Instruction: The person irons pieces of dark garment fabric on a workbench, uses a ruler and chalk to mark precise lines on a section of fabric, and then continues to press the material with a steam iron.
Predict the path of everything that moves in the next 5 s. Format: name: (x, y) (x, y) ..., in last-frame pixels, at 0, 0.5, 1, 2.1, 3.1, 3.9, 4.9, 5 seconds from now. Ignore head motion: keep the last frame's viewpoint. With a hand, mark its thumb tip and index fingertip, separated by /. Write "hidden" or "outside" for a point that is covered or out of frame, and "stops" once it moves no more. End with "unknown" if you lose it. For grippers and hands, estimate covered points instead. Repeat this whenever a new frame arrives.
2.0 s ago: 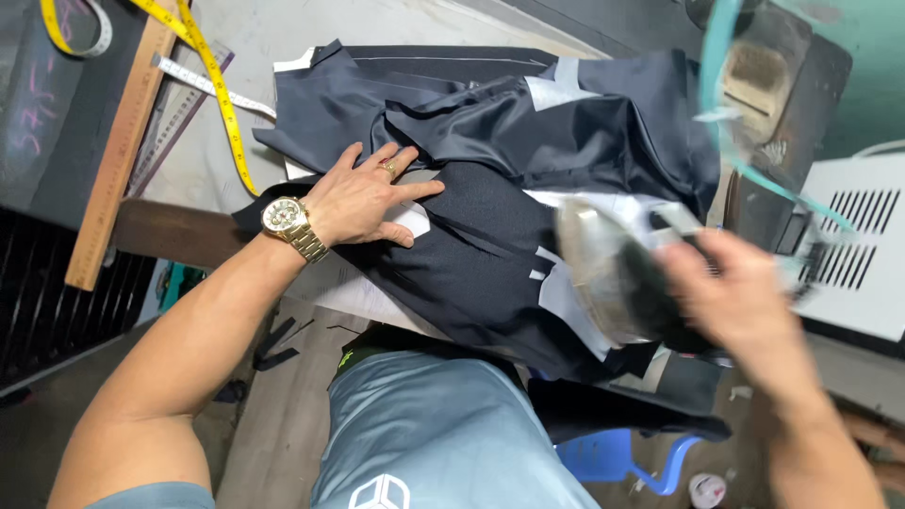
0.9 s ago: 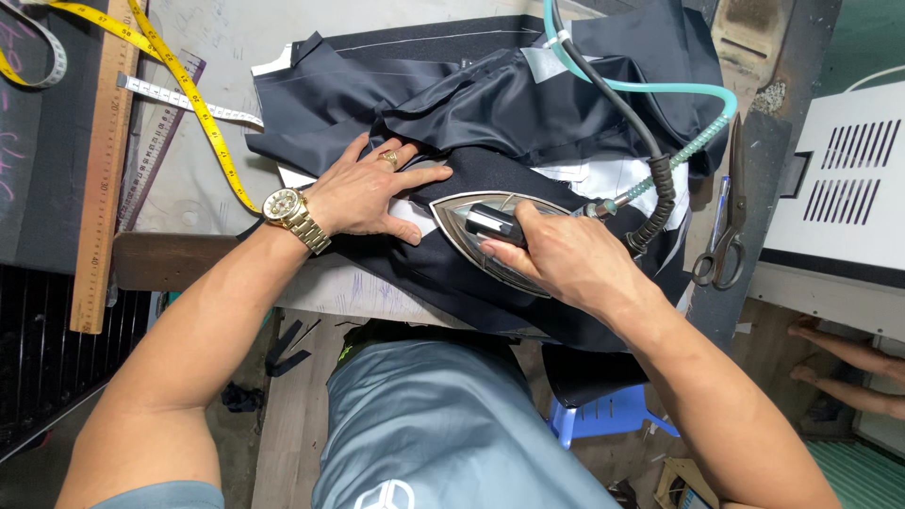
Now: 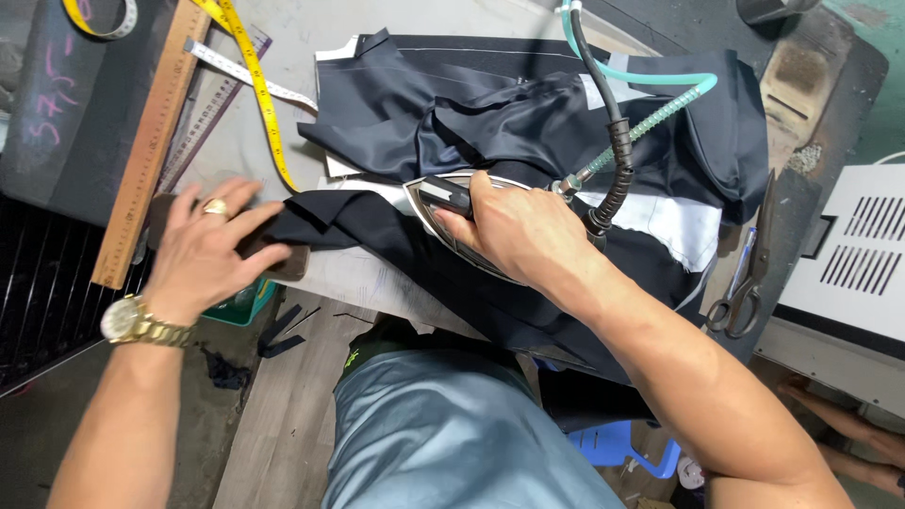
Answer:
steam iron: (474, 219) (482, 227) (497, 233) (535, 249) (838, 103) (839, 92) stops
dark jacket with satin lining: (530, 177) (530, 177) (530, 177) (530, 177) (530, 177) (545, 195) (585, 162) (593, 156)
yellow and white measuring tape: (247, 57) (239, 52) (222, 15) stops
wide brown wooden block: (233, 243) (233, 243) (233, 243) (365, 199) (487, 208) (232, 181) (216, 202) (216, 202)
gray rounded pressing cushion: hidden hidden hidden (459, 181) (459, 181) (459, 181) (459, 181) (500, 247)
left hand: (288, 253)/(280, 209) (263, 130)/(274, 78) (242, 145)/(257, 126) (382, 240)/(363, 181) (503, 243)/(489, 201) (274, 202)/(229, 171) (442, 248)/(397, 216) (465, 251)/(426, 242)
right hand: (439, 217)/(493, 206) (465, 229)/(518, 222) (482, 241)/(533, 233) (514, 243)/(565, 241) (898, 50)/(877, 77) (763, 217)/(778, 200) (661, 175)/(649, 181) (650, 168)/(640, 166)

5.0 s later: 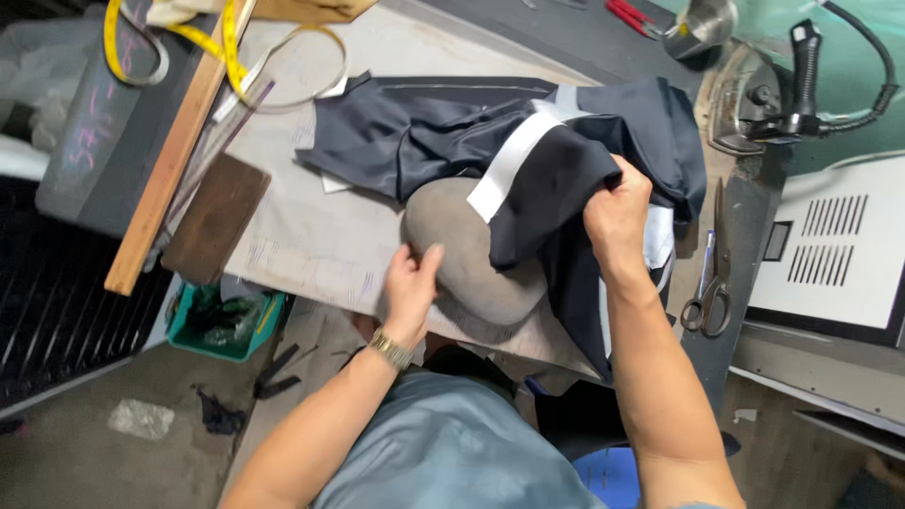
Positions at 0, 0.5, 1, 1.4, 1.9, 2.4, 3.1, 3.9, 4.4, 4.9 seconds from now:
dark jacket with satin lining: (552, 170) (536, 200) (534, 190) (518, 222) (523, 216) (489, 126) (476, 132) (475, 127) (476, 121) (452, 137)
gray rounded pressing cushion: (474, 250) (424, 345) (334, 300) hidden hidden hidden hidden hidden hidden hidden
left hand: (438, 248)/(407, 248) (397, 353)/(375, 332) (298, 304)/(288, 301) (362, 346)/(370, 352) (407, 121)/(393, 80) unknown
right hand: (591, 166)/(581, 164) (556, 229)/(547, 234) (561, 256)/(551, 265) (422, 337)/(428, 292) (643, 148)/(697, 115) (628, 78)/(678, 38) (601, 226)/(619, 218) (570, 264)/(594, 265) (584, 271)/(594, 265) (583, 262)/(580, 276)

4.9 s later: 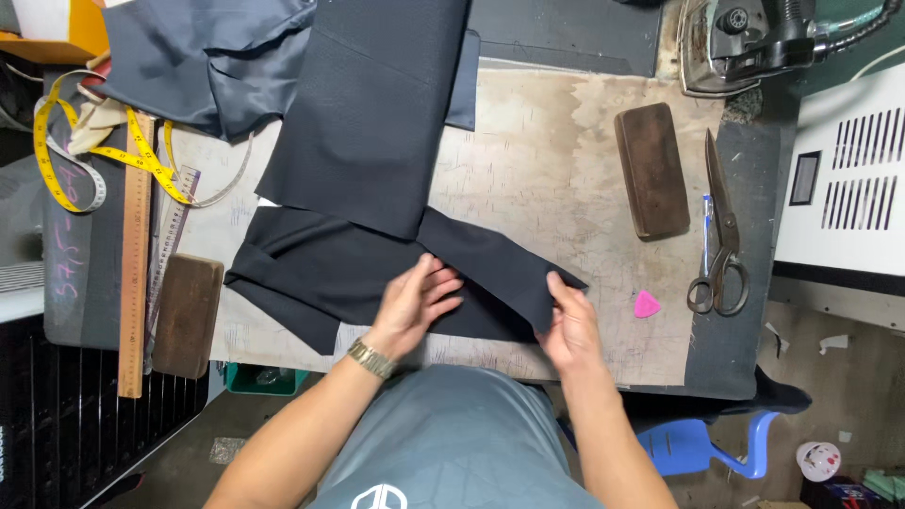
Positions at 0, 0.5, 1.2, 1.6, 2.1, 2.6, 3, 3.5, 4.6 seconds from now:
dark jacket with satin lining: (382, 170) (377, 89) (410, 170) (403, 157) (408, 153) (408, 153) (420, 133) (415, 147) (415, 147)
wide brown wooden block: (187, 315) (187, 315) (187, 315) (187, 315) (187, 315) (187, 315) (187, 315) (181, 311) (228, 304)
clear plastic ruler: (170, 240) (170, 240) (170, 240) (170, 240) (170, 240) (170, 240) (170, 240) (170, 240) (202, 255)
left hand: (422, 253)/(437, 255) (296, 51)/(279, 63) (403, 239)/(390, 242) (354, 213)/(351, 228) (430, 264)/(401, 233) (321, 217)/(328, 225) (292, 140)/(282, 143) (201, 268)/(170, 264) (185, 268)/(186, 265)
right hand: (548, 273)/(548, 287) (526, 247)/(545, 239) (557, 271)/(559, 269) (412, 248)/(411, 221) (441, 202)/(446, 168) (437, 243)/(436, 225) (411, 259)/(398, 236) (402, 257)/(393, 239) (354, 348)/(351, 336)

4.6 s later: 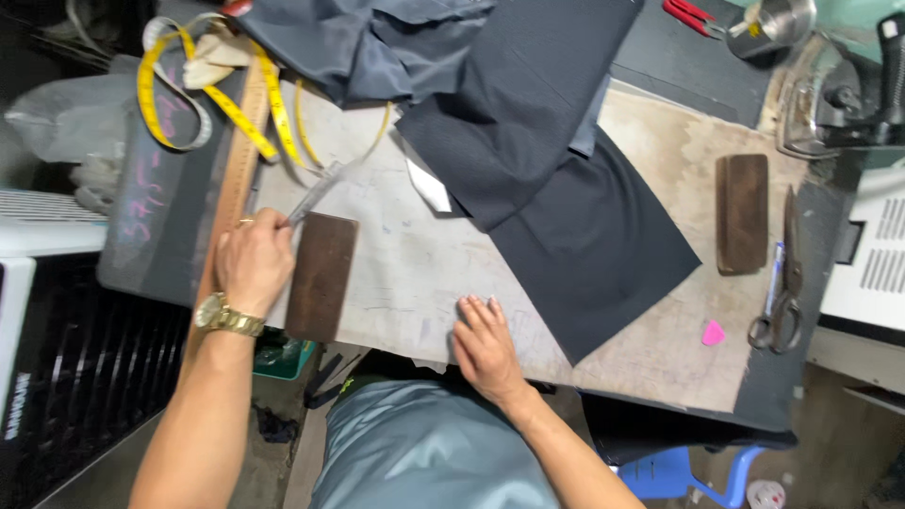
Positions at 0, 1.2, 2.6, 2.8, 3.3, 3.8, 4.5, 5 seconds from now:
dark jacket with satin lining: (530, 141) (530, 141) (530, 141) (530, 141) (530, 141) (542, 179) stops
clear plastic ruler: (290, 219) (438, 299) (445, 261) (445, 260) (425, 280) (436, 268) (445, 263) (436, 270)
pink tailor's chalk: (713, 334) (683, 293) (537, 235) (537, 234) (548, 228) (548, 231) (537, 236) (537, 238)
left hand: (288, 230)/(287, 227) (457, 274)/(465, 253) (467, 235)/(470, 219) (467, 235)/(470, 219) (434, 254)/(430, 240) (516, 187)/(510, 189) stops
right hand: (453, 340)/(454, 327) (667, 294)/(665, 290) (529, 234)/(534, 239) (528, 233)/(534, 239) (537, 225)/(539, 230) (540, 229)/(533, 218) (530, 237)/(536, 235) (529, 238)/(534, 239)

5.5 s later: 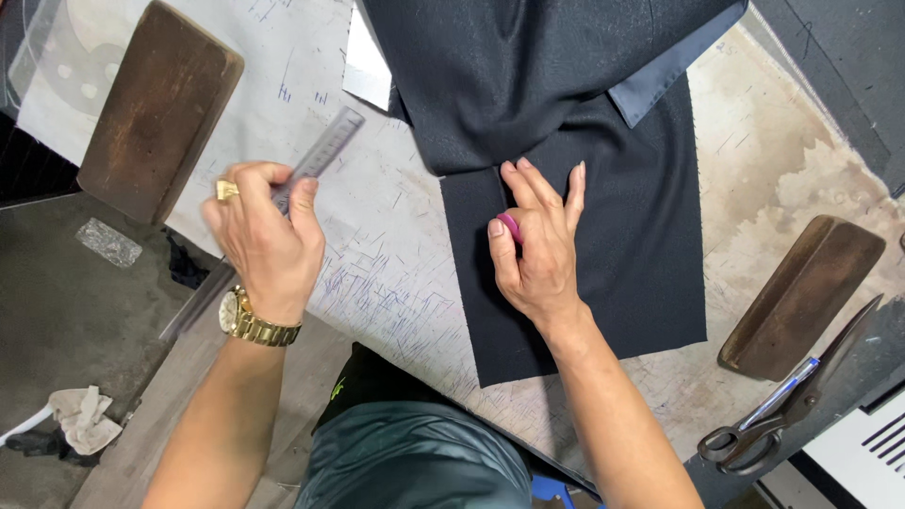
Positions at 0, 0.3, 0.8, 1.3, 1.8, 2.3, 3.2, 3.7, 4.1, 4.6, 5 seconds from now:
clear plastic ruler: (266, 222) (344, 210) (338, 207) (341, 206) (335, 201) (336, 202) (325, 205) (319, 201) (320, 201) (328, 202) (330, 201)
pink tailor's chalk: (508, 228) (516, 229) (508, 214) (502, 214) (504, 211) (509, 215) (484, 248) (452, 242) stops
left hand: (316, 181)/(296, 180) (426, 191)/(431, 173) (413, 182)/(416, 162) stops
right hand: (494, 218)/(498, 225) (498, 221)/(501, 228) (490, 206)/(497, 215) (486, 209)/(494, 217) (487, 206)/(493, 212) (489, 207)/(496, 218) (475, 242)/(475, 237) (441, 241)/(451, 240) stops

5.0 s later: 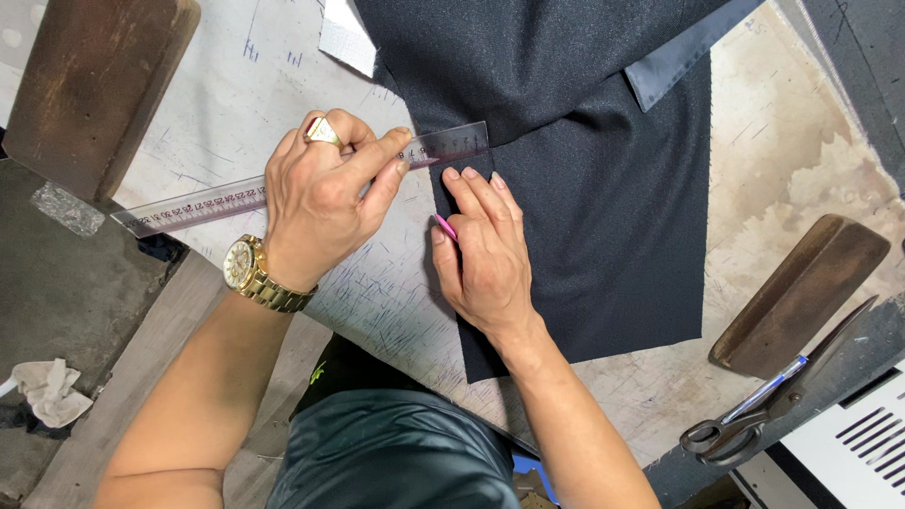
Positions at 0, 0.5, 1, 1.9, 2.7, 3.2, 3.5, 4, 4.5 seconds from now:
right hand: (432, 225)/(443, 227) (447, 222)/(455, 224) (444, 218)/(454, 222) (449, 225)/(452, 221) stops

